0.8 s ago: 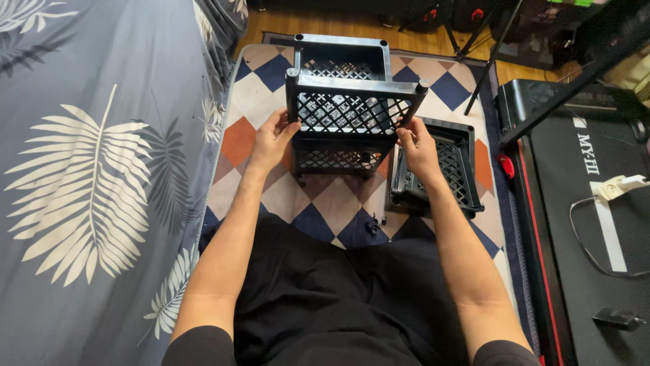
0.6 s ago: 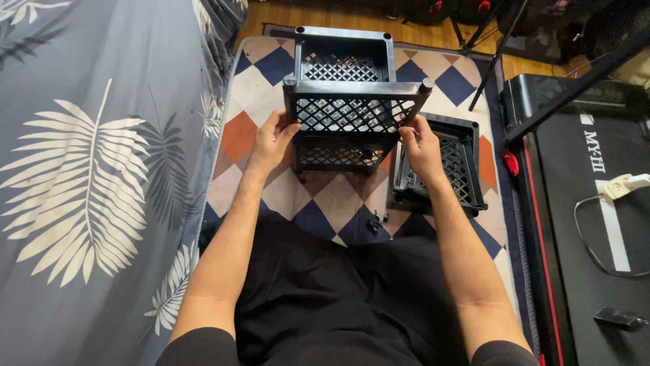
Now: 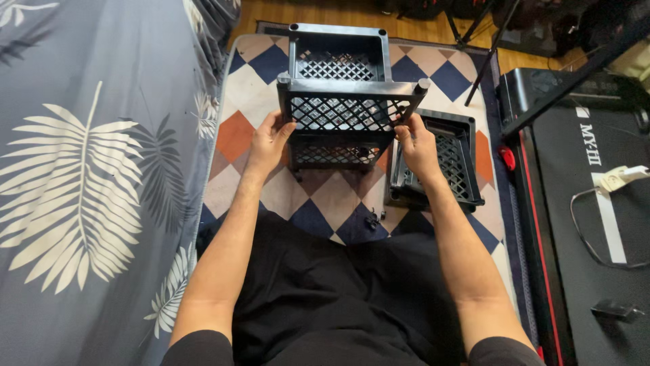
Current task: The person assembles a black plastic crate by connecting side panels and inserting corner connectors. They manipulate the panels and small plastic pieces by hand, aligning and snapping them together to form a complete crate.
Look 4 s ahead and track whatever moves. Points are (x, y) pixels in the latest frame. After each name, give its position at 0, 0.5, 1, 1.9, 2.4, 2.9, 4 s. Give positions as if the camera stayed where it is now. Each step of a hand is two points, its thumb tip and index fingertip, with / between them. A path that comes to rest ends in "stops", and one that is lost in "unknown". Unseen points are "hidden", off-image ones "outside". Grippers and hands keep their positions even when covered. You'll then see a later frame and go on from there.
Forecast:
partly assembled black plastic crate rack: (342, 109) (341, 109) (351, 107) (352, 112) (355, 126) (355, 128) (344, 123)
left hand: (293, 126)/(291, 114) (293, 132)/(281, 115) (293, 121)/(295, 119) (288, 106)/(293, 128) (299, 113)/(299, 128) (305, 113)/(296, 113) (300, 66)/(306, 66)
right hand: (397, 125)/(399, 117) (395, 133)/(401, 119) (398, 132)/(394, 128) (416, 113)/(405, 130) (411, 116)/(402, 135) (410, 115)/(415, 123) (378, 76)/(379, 77)

